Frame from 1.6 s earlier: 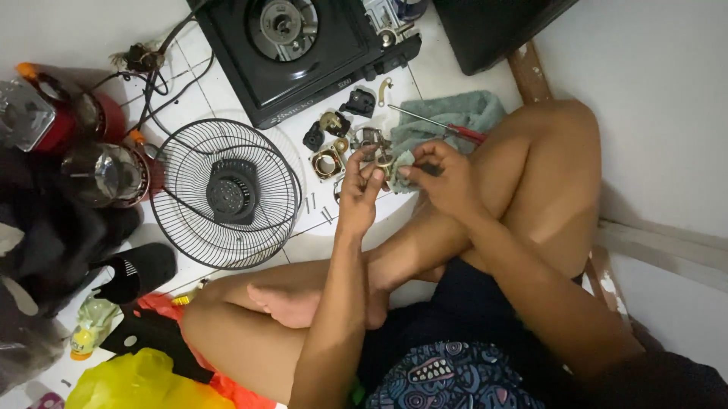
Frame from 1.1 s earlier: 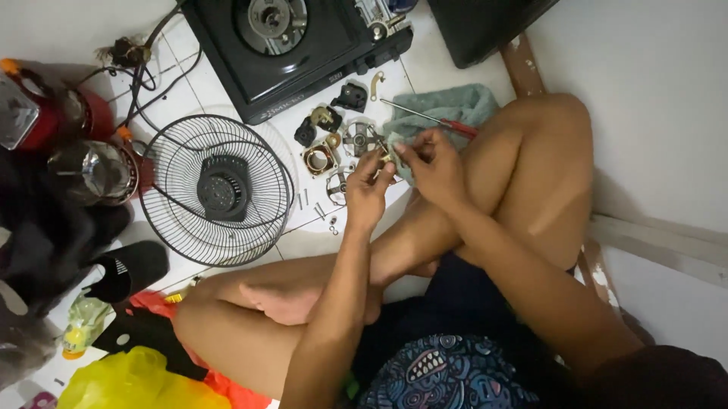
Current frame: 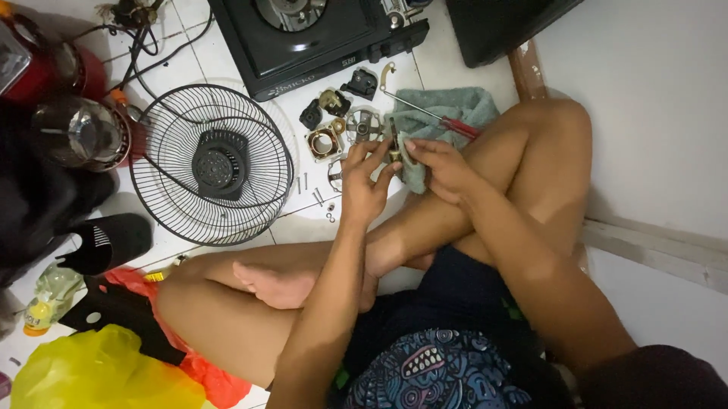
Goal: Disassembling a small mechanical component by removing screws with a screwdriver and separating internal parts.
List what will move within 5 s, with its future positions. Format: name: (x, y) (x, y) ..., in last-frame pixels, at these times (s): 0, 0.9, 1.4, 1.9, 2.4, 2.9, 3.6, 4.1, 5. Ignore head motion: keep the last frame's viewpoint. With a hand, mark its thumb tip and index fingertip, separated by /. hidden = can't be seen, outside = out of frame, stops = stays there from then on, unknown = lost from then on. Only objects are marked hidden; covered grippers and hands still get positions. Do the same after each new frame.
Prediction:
motor rotor with steel shaft: (395, 151) (396, 150) (375, 144) (384, 145) (385, 152) (375, 157) (390, 156) (333, 142) (412, 175)
left hand: (401, 163)/(392, 138) (402, 158)/(398, 134) (369, 151)/(368, 133) (378, 153)/(373, 132) (394, 161)/(387, 142) (379, 166)/(372, 162) (406, 169)/(396, 145) (341, 143)/(330, 126) (405, 182)/(404, 170)
right hand: (407, 144)/(400, 142) (415, 128)/(408, 156) (423, 123)/(414, 137) (388, 166)/(388, 148) (401, 163)/(404, 170) (399, 171)/(407, 180) (409, 165)/(411, 179) (409, 147)/(412, 153) (459, 86)/(457, 92)

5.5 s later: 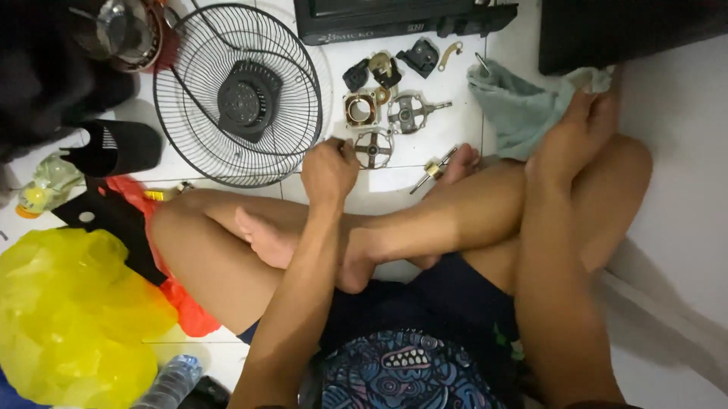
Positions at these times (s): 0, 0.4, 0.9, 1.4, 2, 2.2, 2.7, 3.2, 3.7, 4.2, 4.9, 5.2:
grey-green towel: (523, 108) (493, 102) (490, 104) (491, 106) (493, 101) (488, 101) (489, 98) (485, 98) (483, 99) (480, 97) (490, 100) (483, 110)
round metal motor end bracket: (373, 149) (373, 156) (401, 119) (429, 148) (429, 141) (427, 142) (425, 135) (418, 133) (420, 139) (412, 135) (417, 157) (412, 166)
left hand: (347, 145)/(343, 153) (356, 150)/(350, 157) (390, 124)/(387, 130) (409, 139)/(413, 145) (426, 144)/(413, 127) (416, 140)/(424, 134) (422, 135)/(428, 135) (399, 127)/(413, 139) (413, 132)/(411, 139) (397, 129)/(404, 138) (406, 150)/(409, 139) (407, 146)/(410, 140)
right hand: (583, 95)/(574, 104) (476, 114)/(499, 113) (477, 123)/(476, 120) (500, 111)/(503, 100) (445, 136)/(444, 129) (447, 130)/(451, 133) (451, 123)/(457, 144) (441, 127)/(449, 148) (437, 131)/(444, 137) (437, 124)/(454, 155) (432, 149)/(430, 144) (430, 147)/(430, 147)

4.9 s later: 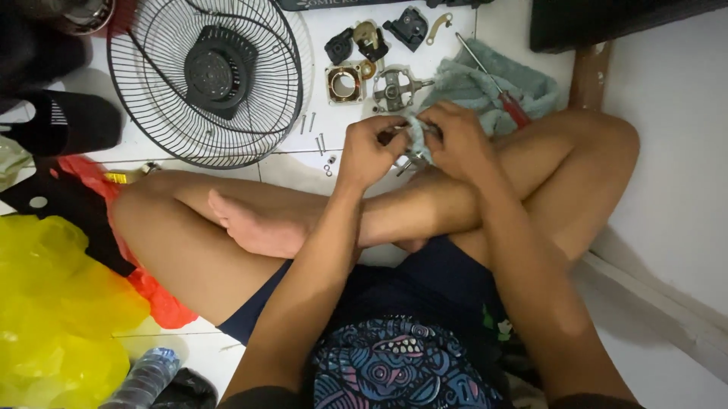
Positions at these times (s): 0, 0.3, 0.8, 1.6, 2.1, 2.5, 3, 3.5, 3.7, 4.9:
grey-green towel: (489, 84) (480, 94) (474, 96) (491, 92) (488, 93) (483, 97) (485, 84) stops
round metal motor end bracket: (407, 142) (400, 152) (365, 147) (357, 140) stops
square motor stator with copper windings: (344, 85) (344, 85) (344, 85) (355, 91) (355, 96) (364, 92) (368, 116) (371, 121) stops
left hand: (400, 134)/(403, 124) (400, 131)/(404, 125) (362, 138)/(361, 132) (351, 119)/(346, 73) (348, 113)/(345, 81) (377, 111)/(352, 74) (393, 146)/(364, 86) (390, 146)/(366, 90) (391, 149)/(369, 92) (391, 141)/(365, 81)
right hand: (426, 135)/(424, 129) (424, 132)/(423, 132) (463, 103)/(465, 111) (458, 102)/(469, 105) (450, 107)/(462, 102) (441, 104)/(458, 86) (418, 124)/(411, 100) (410, 133)/(406, 102) (403, 135)/(404, 108) (406, 121)/(406, 121)

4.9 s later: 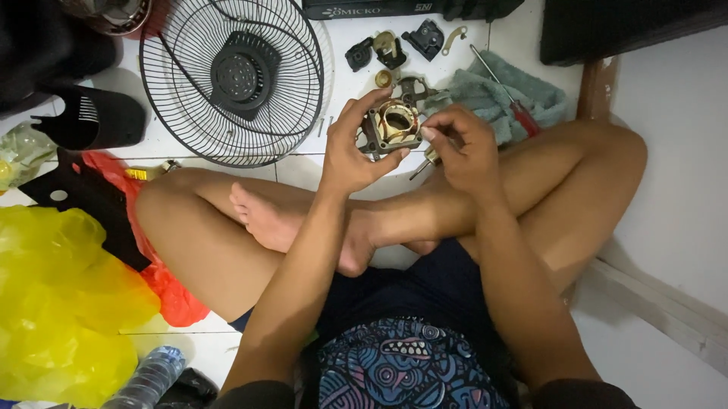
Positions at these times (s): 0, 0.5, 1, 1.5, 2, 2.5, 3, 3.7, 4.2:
square motor stator with copper windings: (396, 123) (402, 131) (406, 138) (404, 154) (405, 147) (403, 126) (408, 135) (413, 144) (410, 150)
left hand: (410, 147)/(388, 89) (415, 159)/(399, 96) (416, 167)/(404, 100) (402, 182)/(407, 111) (404, 176)/(412, 115) (409, 137)/(406, 97) (410, 156)/(412, 113) (416, 178)/(414, 115) (412, 182)/(409, 115)
right hand: (425, 129)/(425, 129) (430, 126)/(431, 131) (430, 124)/(432, 131) (428, 136)/(431, 145) (438, 130)/(437, 129) (426, 125)/(429, 120) (431, 121)/(438, 124) (472, 125)/(454, 119) (434, 132)/(436, 126)

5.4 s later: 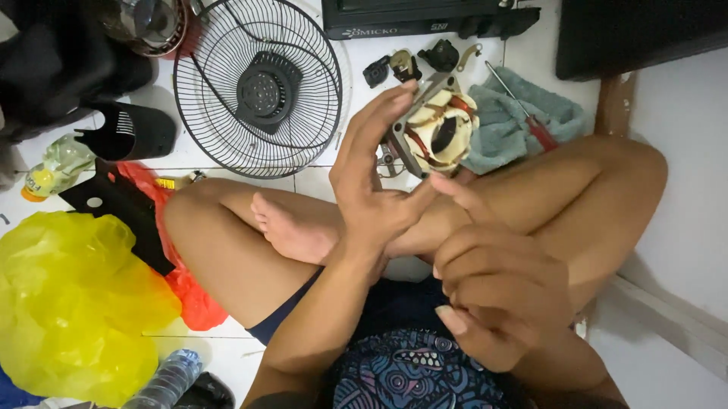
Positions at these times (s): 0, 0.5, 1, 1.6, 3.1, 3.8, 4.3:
square motor stator with copper windings: (435, 127) (451, 150) (459, 167) (443, 199) (444, 229) (453, 229) (433, 240)
left hand: (450, 169)/(405, 99) (447, 192)/(434, 125) (446, 205)/(456, 141) (436, 245)/(418, 139) (428, 271)/(428, 173) (439, 269)/(438, 179) (418, 280)/(433, 176)
right hand: (443, 310)/(458, 309) (454, 348)/(470, 323) (425, 337)/(460, 309) (525, 299)/(541, 304) (476, 320)/(492, 322) (473, 320)/(484, 331) (469, 235)/(477, 214)

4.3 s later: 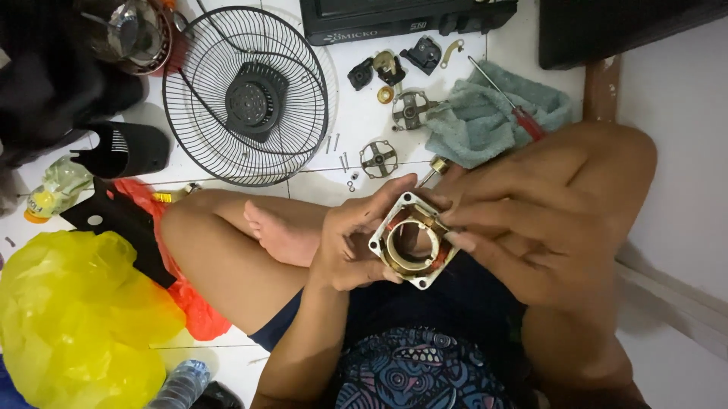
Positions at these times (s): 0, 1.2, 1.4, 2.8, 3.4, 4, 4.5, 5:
square motor stator with copper windings: (414, 241) (401, 223) (396, 224) (399, 244) (398, 231) (390, 217) (400, 207) (399, 200)
left hand: (404, 282)/(411, 177) (374, 250)/(412, 174) (370, 248)/(413, 172) (373, 277)/(408, 190) (359, 258)/(399, 171) (352, 237)/(403, 165) (372, 230)/(395, 158) (392, 238)/(382, 157)
right hand: (449, 234)/(454, 214) (434, 215)/(444, 215) (436, 230)/(438, 212) (432, 226)/(421, 213) (430, 220)/(425, 216) (422, 232)/(418, 223) (429, 225)/(425, 219) (448, 205)/(445, 202)

